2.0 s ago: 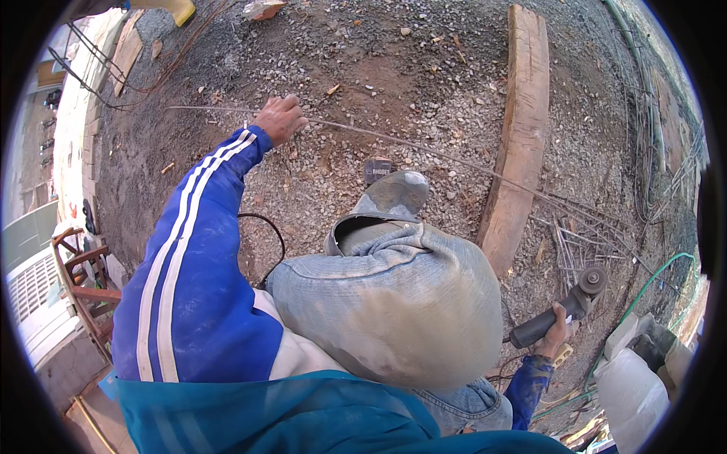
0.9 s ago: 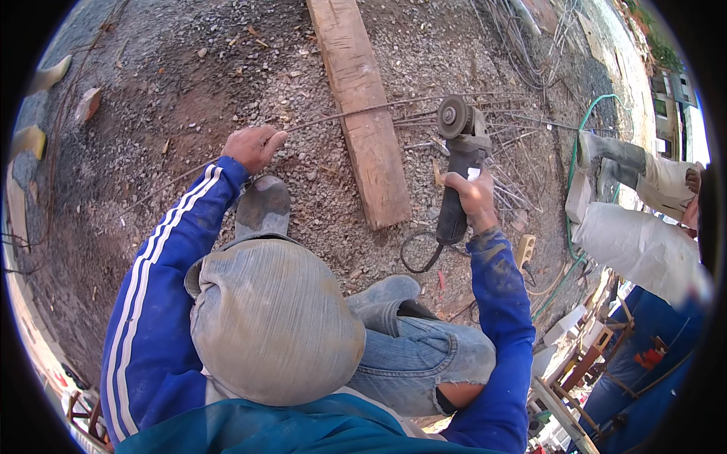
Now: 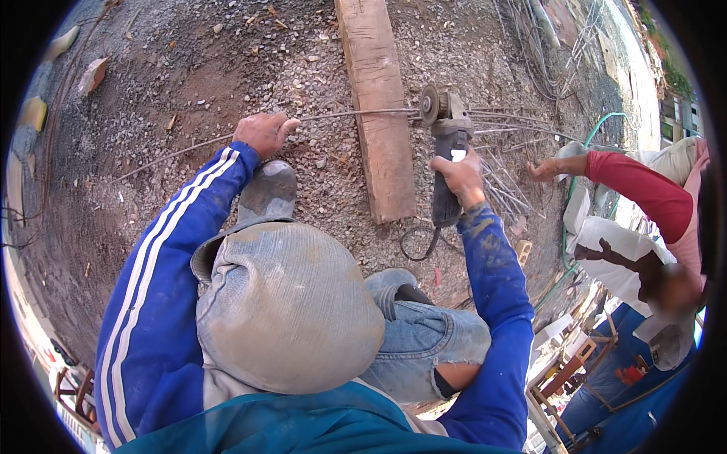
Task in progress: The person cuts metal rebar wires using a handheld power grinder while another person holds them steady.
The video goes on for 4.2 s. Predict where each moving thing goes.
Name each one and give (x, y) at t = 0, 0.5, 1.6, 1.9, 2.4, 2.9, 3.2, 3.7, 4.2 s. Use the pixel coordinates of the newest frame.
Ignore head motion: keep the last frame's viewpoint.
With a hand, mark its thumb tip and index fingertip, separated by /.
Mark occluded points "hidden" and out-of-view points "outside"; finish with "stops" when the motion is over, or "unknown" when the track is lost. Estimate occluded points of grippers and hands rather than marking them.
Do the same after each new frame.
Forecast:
angle grinder: (449, 153) (451, 151) (508, 192) (503, 188) (498, 189) (464, 172) (456, 163) (455, 159) (456, 157)
long thin rebar rod: (335, 115) (327, 115) (397, 121) (388, 122) (368, 132) (345, 115) (341, 118) (335, 118) (329, 118)
left hand: (294, 123)/(279, 128) (298, 123)/(282, 127) (369, 123)/(341, 124) (359, 122)/(334, 124) (335, 132)/(318, 130) (305, 121)/(286, 123) stops
right hand: (434, 161)/(449, 153) (436, 161)/(454, 151) (486, 197)/(503, 185) (483, 194)/(499, 180) (477, 196)/(491, 182) (448, 181)/(463, 168) (441, 174)/(456, 165) (441, 167)/(460, 159) (441, 166)/(457, 159)

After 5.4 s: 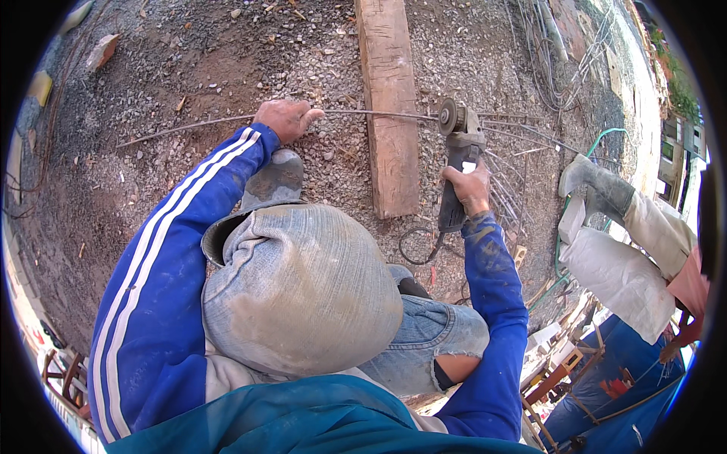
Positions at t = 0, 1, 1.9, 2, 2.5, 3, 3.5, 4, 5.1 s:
angle grinder: (460, 161) (461, 174) (498, 214) (501, 215) (507, 213) (497, 206) (511, 218) (513, 223) (486, 203)
long thin rebar rod: (329, 111) (327, 112) (315, 70) (321, 41) (364, 83) (330, 100) (430, 39) (411, 52) (379, 118)
left hand: (320, 114)/(299, 117) (320, 114)/(302, 116) (327, 75)/(284, 79) (340, 51)/(298, 51) (378, 89)/(383, 65) (292, 108)/(275, 115) (436, 51)/(412, 44) (344, 51)/(324, 51) (362, 119)/(345, 118)
right hand: (447, 170)/(462, 163) (447, 183)/(459, 174) (485, 213)/(492, 211) (488, 214)/(495, 212) (497, 212)/(499, 212) (488, 204)/(492, 201) (499, 217)/(504, 214) (499, 221)/(507, 218) (472, 206)/(482, 199)

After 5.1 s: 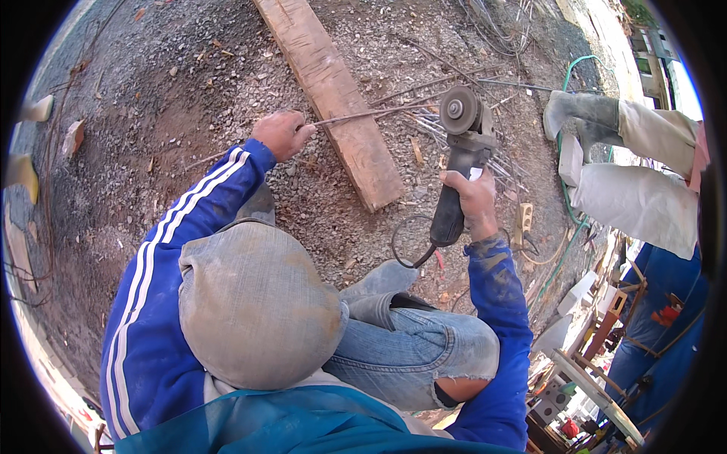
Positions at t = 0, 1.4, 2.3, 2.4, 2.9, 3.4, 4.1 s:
angle grinder: (461, 167) (428, 150) (428, 143) stops
long thin rebar rod: (329, 120) (316, 127) stops
right hand: (446, 175)/(456, 164) (415, 160)/(431, 147) (417, 154)/(429, 143) (416, 155)/(428, 144) (420, 154)/(433, 143) stops

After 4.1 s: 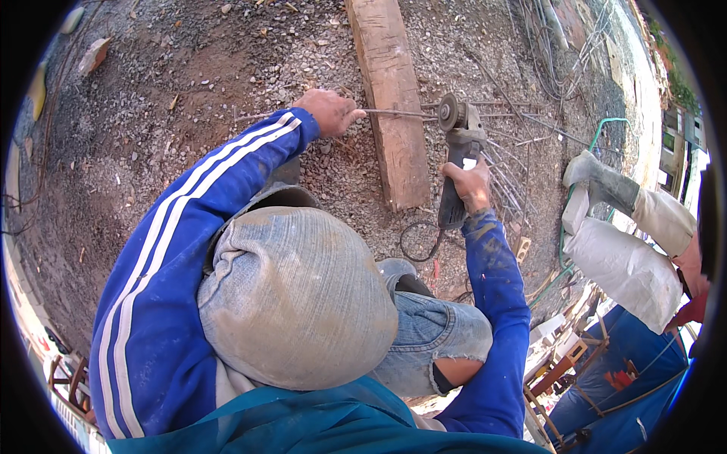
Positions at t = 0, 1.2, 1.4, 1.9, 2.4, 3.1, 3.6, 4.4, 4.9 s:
angle grinder: (461, 158) (498, 241) (487, 227) (485, 212) (486, 309) (397, 346) (398, 345) (402, 356) (402, 358)
long thin rebar rod: (352, 110) (541, 154) hidden hidden hidden hidden hidden hidden hidden
left hand: (363, 115)/(341, 116) (448, 218)/(447, 180) (445, 267)/(452, 231) (439, 257)/(451, 219) (402, 199)/(417, 166) (401, 153)/(400, 130) (402, 144)/(398, 125) (395, 136)/(390, 121) (405, 96)/(407, 75)
right hand: (445, 166)/(464, 157) (517, 239)/(498, 231) (515, 238)/(490, 224) (497, 211)/(481, 206) (489, 309)/(480, 302) (411, 344)/(403, 340) (414, 333)/(405, 330) (420, 320)/(413, 319) (412, 323)/(406, 324)

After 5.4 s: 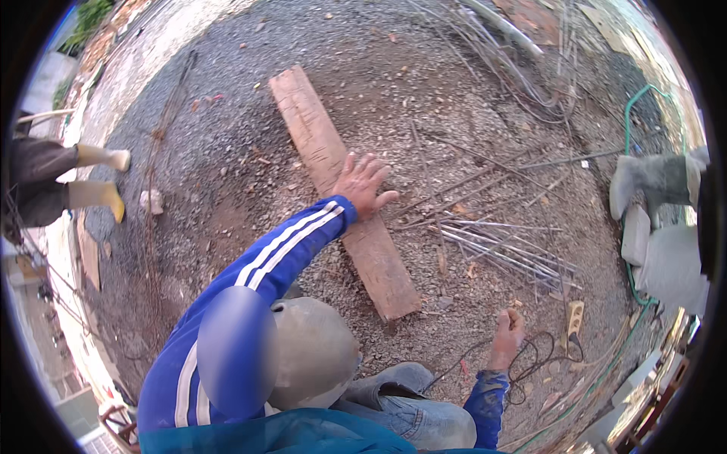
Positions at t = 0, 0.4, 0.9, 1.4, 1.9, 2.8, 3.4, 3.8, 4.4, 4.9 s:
wire-tied rebar cage: hidden hidden hidden (23, 205) (171, 138) (267, 232) (267, 232) (267, 232) (267, 232) (289, 187)
left hand: (390, 192)/(382, 164) (405, 198)/(403, 166) (194, 237)/(168, 218) unknown
right hand: (503, 313)/(506, 311) (427, 284)/(430, 276) (451, 270)/(452, 272) (454, 246)/(454, 249) (490, 244)/(486, 248) (468, 282)/(464, 285) (463, 284)/(459, 285) (481, 308)/(475, 306) (472, 321)/(467, 316) (447, 393)/(445, 390)

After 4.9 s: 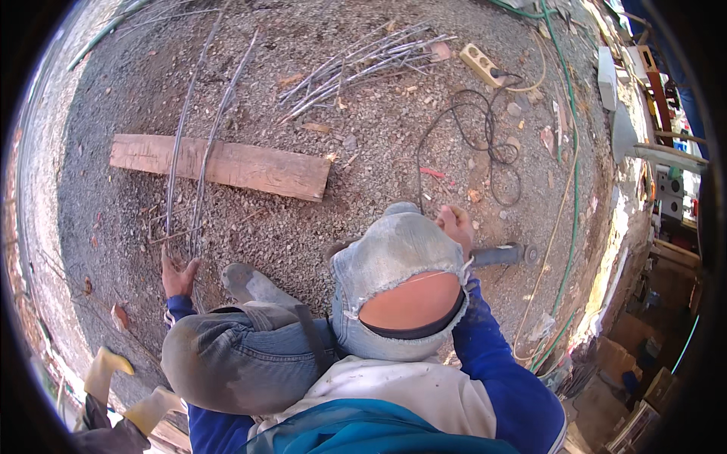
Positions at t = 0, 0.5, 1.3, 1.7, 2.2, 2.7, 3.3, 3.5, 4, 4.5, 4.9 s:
angle grinder: (500, 255) (515, 261) (474, 148) (227, 134) (222, 168) (249, 140) (202, 147) (187, 152) (199, 100) (202, 147) (227, 125)
wire-tied rebar cage: (184, 210) (209, 218) (187, 238) (187, 238) (187, 238) (187, 238) (187, 238) (187, 238) (187, 238) (210, 216) (207, 222)
left hand: (194, 263)/(161, 246) (205, 266)/(182, 255) (236, 247)/(215, 206) (307, 142)/(308, 122) (276, 165)/(299, 147) (320, 177)/(311, 145) (296, 158)/(258, 125) (286, 159)/(247, 131) (198, 252)/(156, 252) (233, 259)/(194, 249) (233, 250)/(191, 243)
right hand: (443, 208)/(441, 209) (487, 255)/(488, 255) (458, 194)/(462, 186) (299, 175)/(310, 145) (274, 104)/(259, 139) (295, 85)/(277, 115) (233, 106)/(247, 120) (225, 125)/(237, 131) (237, 95)/(248, 90) (229, 156)/(246, 128) (249, 133)/(262, 114)

